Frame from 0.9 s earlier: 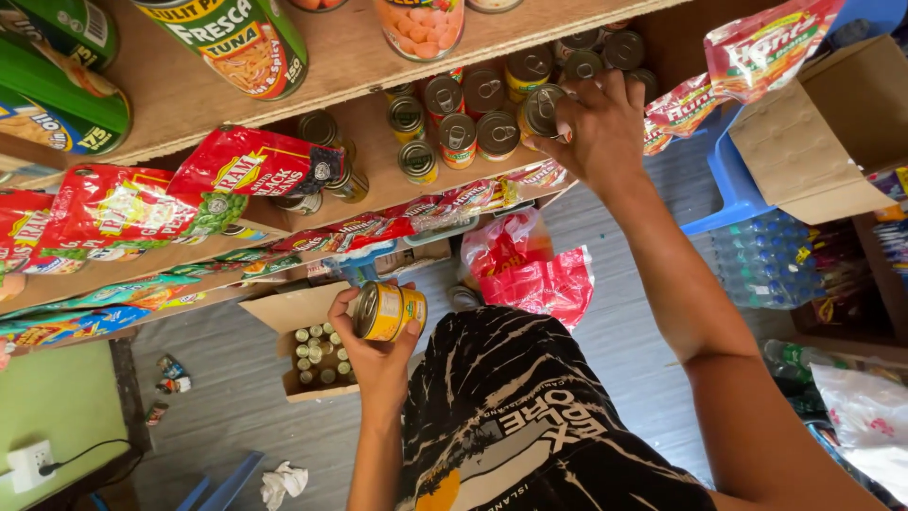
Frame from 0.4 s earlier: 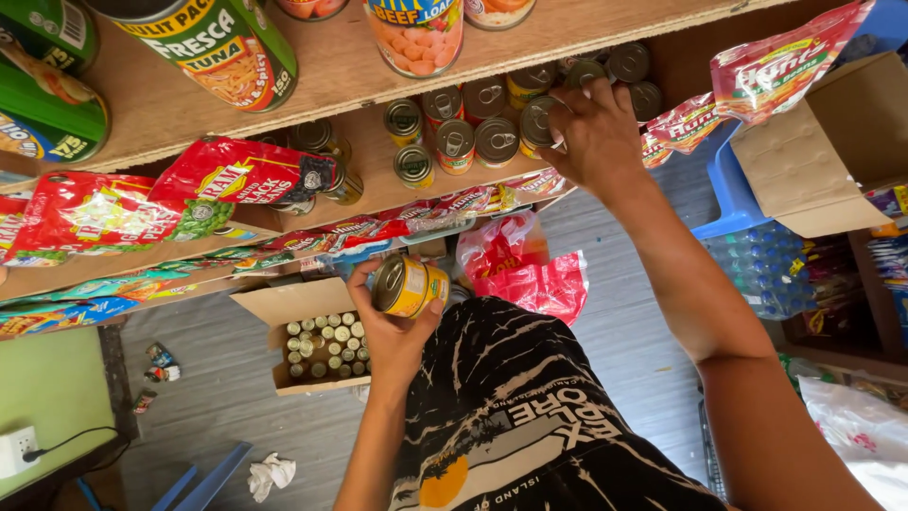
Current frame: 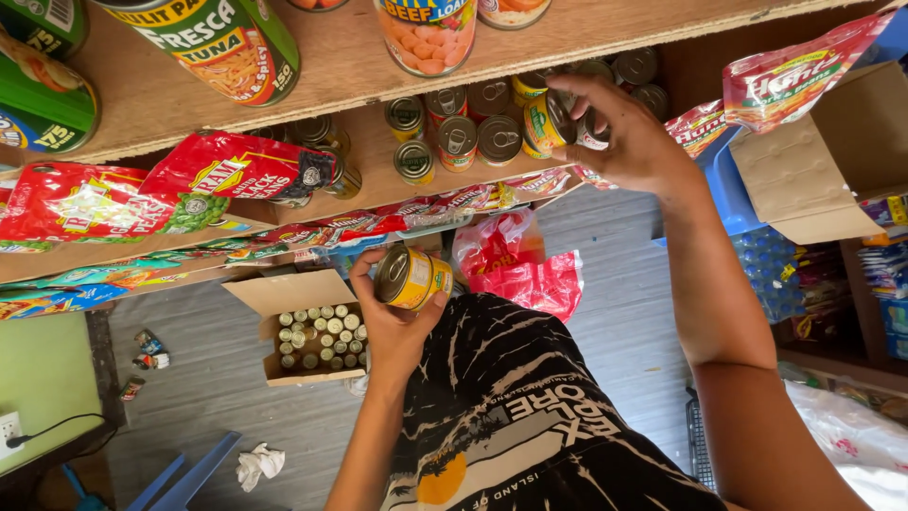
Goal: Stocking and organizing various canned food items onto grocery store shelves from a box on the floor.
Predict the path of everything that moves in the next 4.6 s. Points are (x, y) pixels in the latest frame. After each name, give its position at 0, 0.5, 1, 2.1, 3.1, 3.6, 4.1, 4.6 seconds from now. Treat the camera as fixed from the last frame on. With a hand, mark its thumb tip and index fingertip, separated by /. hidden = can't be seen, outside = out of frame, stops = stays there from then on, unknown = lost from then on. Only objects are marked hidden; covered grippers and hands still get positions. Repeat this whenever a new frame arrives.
short yellow can with white label panel: (403, 277) (476, 237) (474, 240) (531, 133) (542, 125) stops
short yellow can with white label panel: (433, 282) (485, 258) (486, 265) (457, 275) (444, 236) (434, 246) (434, 241) (464, 217)
small yellow can with dark lid and green logo: (549, 124) (498, 203) (511, 215) (443, 246) (476, 256) (494, 254) (515, 238) (533, 236)
left hand: (446, 292)/(389, 252) (469, 209)/(481, 196) (500, 242)/(481, 226) (468, 252)/(444, 239) (412, 236)/(436, 220) (427, 244)/(430, 210) (401, 228)/(439, 203) (451, 231)/(447, 181)
right hand: (557, 161)/(552, 87) (519, 235)/(492, 188) (522, 241)/(498, 180) (544, 150)/(518, 106) (454, 288)/(474, 219) (466, 282)/(488, 230) (558, 221)/(493, 230) (572, 205)/(499, 249)

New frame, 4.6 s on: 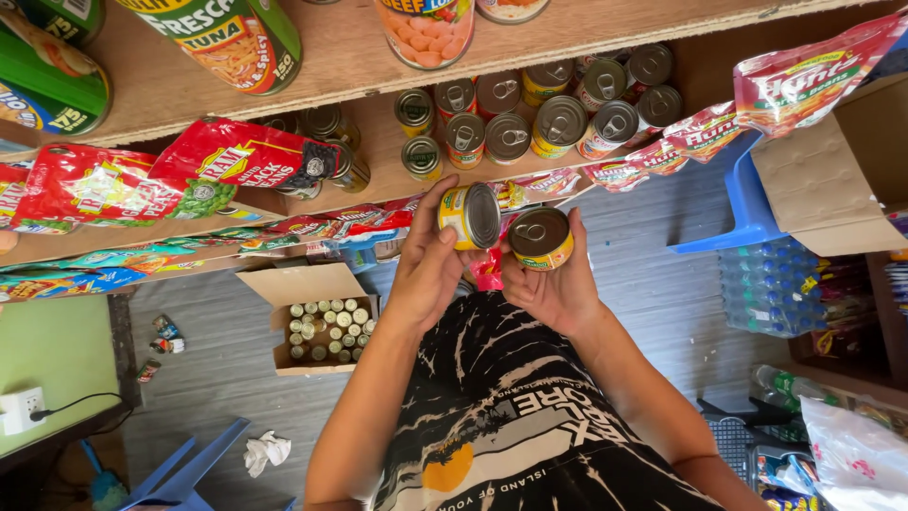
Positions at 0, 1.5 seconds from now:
short yellow can with white label panel: (470, 216) (576, 241)
small yellow can with dark lid and green logo: (541, 238) (493, 205)
left hand: (455, 230)/(454, 179) (502, 233)/(498, 173)
right hand: (582, 207)/(506, 250) (620, 218)/(546, 226)

